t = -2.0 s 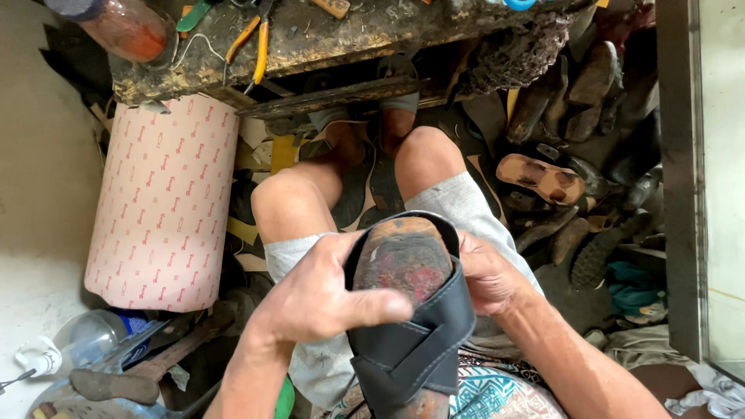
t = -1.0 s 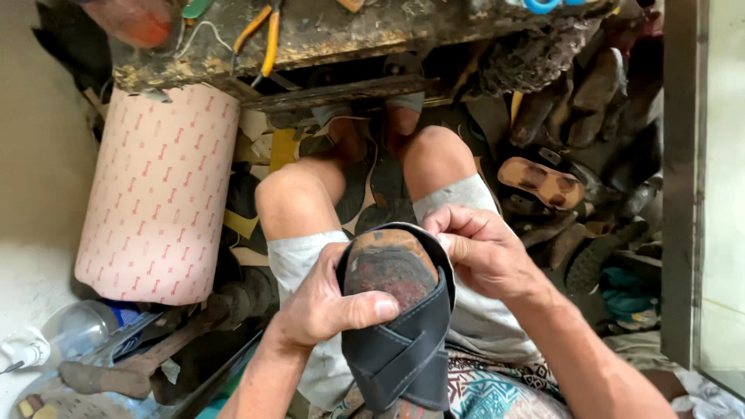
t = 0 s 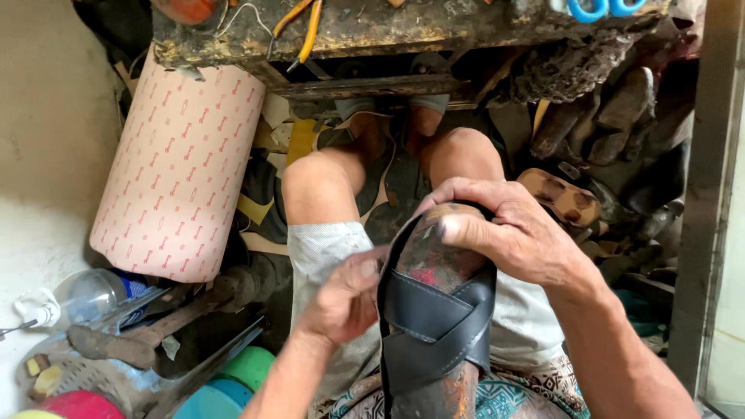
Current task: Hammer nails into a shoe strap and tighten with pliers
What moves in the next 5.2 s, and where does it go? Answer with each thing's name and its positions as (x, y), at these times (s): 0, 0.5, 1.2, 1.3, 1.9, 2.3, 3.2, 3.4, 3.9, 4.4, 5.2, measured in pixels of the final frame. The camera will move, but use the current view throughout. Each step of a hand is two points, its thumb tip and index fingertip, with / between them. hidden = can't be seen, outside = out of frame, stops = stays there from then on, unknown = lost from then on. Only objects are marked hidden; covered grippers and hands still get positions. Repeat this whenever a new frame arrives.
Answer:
black cross-strap sandal on a shoe last: (438, 314) (438, 317) (445, 321) (444, 321) (450, 320) (444, 316) (467, 333) (461, 329) (464, 327) (457, 322) (479, 308)
left hand: (377, 265)/(417, 254) (381, 260)/(391, 273) (392, 267)/(403, 285) (391, 269)/(403, 288) (409, 249)/(418, 265) (408, 239)/(416, 224) (394, 356)/(408, 349) (392, 352)/(400, 363) (396, 359)/(404, 352) (405, 347)/(422, 337) (421, 329)/(455, 291)
right hand: (438, 226)/(419, 219) (434, 246)/(423, 237) (456, 246)/(434, 230) (458, 245)/(435, 231) (457, 240)/(427, 220) (448, 219)/(430, 212) (502, 238)/(474, 222) (495, 230)/(468, 219) (497, 233)/(470, 221) (483, 222)/(454, 217) (550, 205)/(505, 174)

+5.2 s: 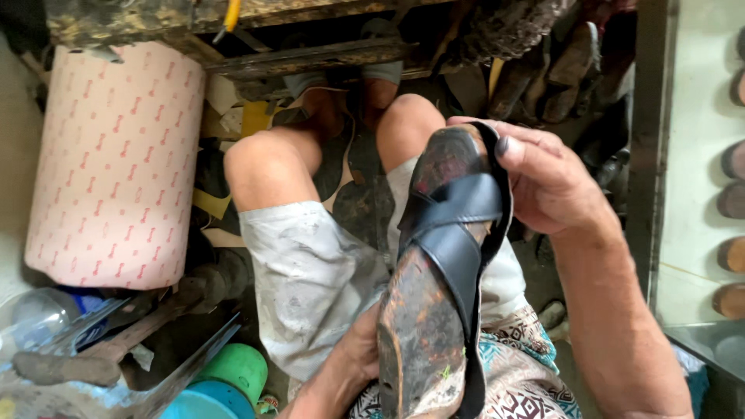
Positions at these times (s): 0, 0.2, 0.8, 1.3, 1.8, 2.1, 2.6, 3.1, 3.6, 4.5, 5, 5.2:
black cross-strap sandal on a shoe last: (442, 270) (449, 277) (459, 277) (461, 281) (467, 276) (465, 272) (465, 274) (466, 267) (454, 260) (369, 207) (355, 210) (347, 211)
left hand: (386, 299)/(420, 257) (412, 290)/(445, 264) (425, 305)/(457, 304) (425, 323)/(442, 316) (438, 321)/(460, 286) (436, 313)/(453, 282) (440, 312)/(465, 286) (433, 286)/(438, 260) (440, 347)/(427, 276) (237, 225)/(265, 230) (403, 179)/(395, 129) (390, 179)/(390, 136)
right hand: (501, 156)/(455, 130) (514, 187)/(476, 154) (505, 314)/(505, 302) (498, 315)/(494, 300) (506, 315)/(479, 298) (499, 294)/(478, 296) (492, 305)/(488, 319) (495, 298)/(476, 289) (486, 304)/(475, 294) (463, 167)/(476, 117) (466, 153)/(463, 106) (510, 36)/(516, 8)

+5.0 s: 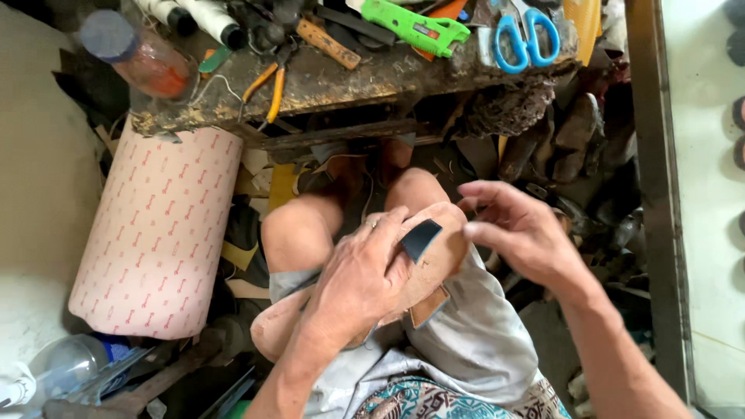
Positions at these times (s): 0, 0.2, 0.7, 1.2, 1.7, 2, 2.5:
black cross-strap sandal on a shoe last: (367, 279) (360, 280) (350, 284) (357, 277) (362, 267) (362, 261) (367, 255)
left hand: (408, 253)/(403, 209) (397, 252)/(398, 215) (383, 257)/(387, 220) (398, 245)/(389, 210) (411, 241)/(392, 210) (408, 241)/(389, 205) (413, 241)/(387, 204)
right hand: (465, 229)/(462, 189) (496, 138)/(501, 116) (335, 132)/(334, 116) (440, 72)/(443, 61) outside outside outside

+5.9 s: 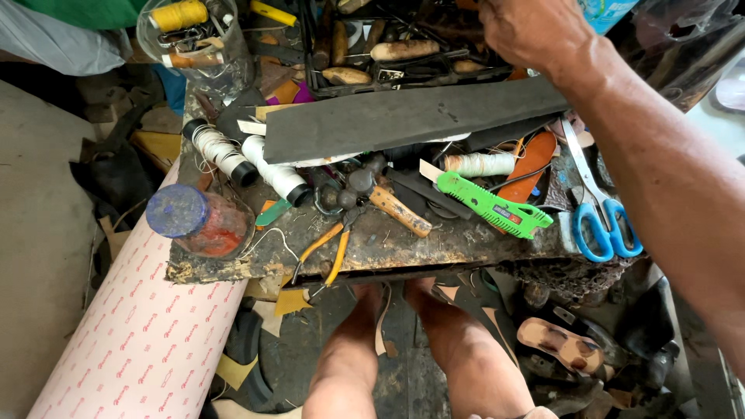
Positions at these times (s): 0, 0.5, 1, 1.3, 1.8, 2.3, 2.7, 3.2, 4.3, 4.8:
dark steel lasting pliers: (503, 184) (503, 184) (503, 184) (496, 180) (483, 173) (640, 183) outside outside outside outside
black plastic tool case: (407, 41) (412, 48) (417, 55) (417, 55) (417, 55) hidden hidden hidden hidden hidden
green utility knife: (491, 206) (491, 206) (491, 206) (491, 206) (480, 225) (486, 237) stops

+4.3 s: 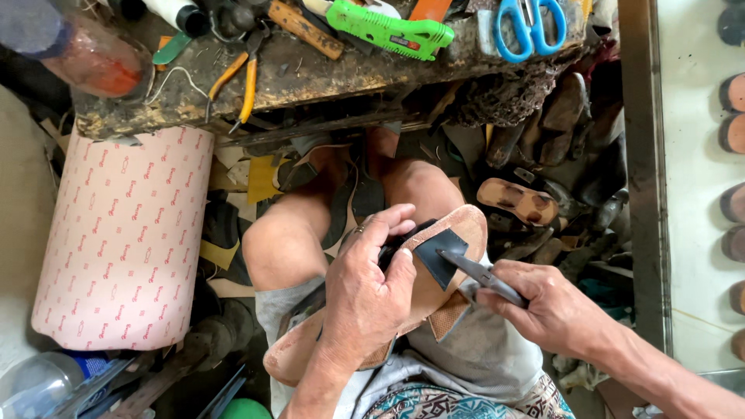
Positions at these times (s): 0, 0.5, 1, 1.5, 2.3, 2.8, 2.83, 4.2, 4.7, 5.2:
black cross-strap sandal on a shoe last: (384, 297) (442, 294) (427, 303) (421, 296) (420, 295) (338, 247) (343, 247) (361, 272) (355, 252) (354, 252)
dark steel lasting pliers: (480, 275) (486, 275) (470, 279) (467, 280) (540, 322) (460, 320) (453, 319) (379, 318) (376, 310) (376, 309)
left hand: (400, 255)/(411, 210) (421, 281)/(426, 235) (436, 231)/(445, 222) (417, 224)/(425, 219) (428, 227)/(433, 224) (218, 278)/(238, 238) (224, 284)/(243, 244) (308, 307)/(288, 290) (302, 281)/(283, 275) (293, 288)/(284, 268)
right hand: (481, 294)/(499, 306) (514, 290)/(534, 279) (501, 284)/(511, 282) (490, 270)/(501, 269) (556, 366)/(533, 367) (478, 389)/(447, 379) (468, 387)/(439, 379) (371, 359)/(396, 367) (362, 329)/(380, 336) (364, 320)/(389, 329)

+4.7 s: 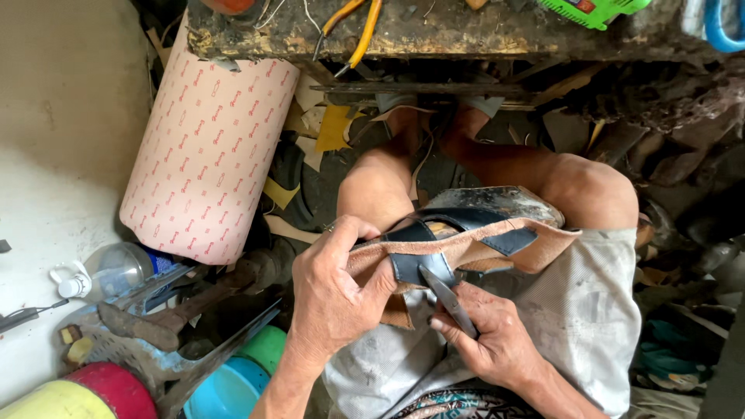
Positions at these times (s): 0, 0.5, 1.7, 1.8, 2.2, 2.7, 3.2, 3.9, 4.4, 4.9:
black cross-strap sandal on a shoe last: (460, 241) (458, 241) (473, 241) (475, 240) (463, 243) (458, 235) (463, 255) (457, 272) (453, 272) (425, 280)
dark steel lasting pliers: (446, 299) (444, 297) (446, 299) (447, 299) (444, 296) (442, 297) (444, 308) (442, 329) (444, 334) (457, 258)
left hand: (395, 258)/(374, 245) (384, 262)/(376, 237) (439, 238)/(423, 229) (440, 239)/(423, 229) (380, 265)/(386, 228) (381, 251)/(379, 231) (387, 263)/(381, 241) (410, 294)/(397, 263) (404, 299)/(397, 264) (398, 297)/(393, 262)
right hand: (435, 319)/(451, 330) (435, 308)/(458, 325) (438, 304)/(436, 313) (439, 306)/(435, 313) (435, 307)/(452, 320) (431, 304)/(446, 319) (433, 326)/(453, 347) (424, 356)/(447, 376) (438, 368)/(451, 379) (441, 318)/(482, 298)

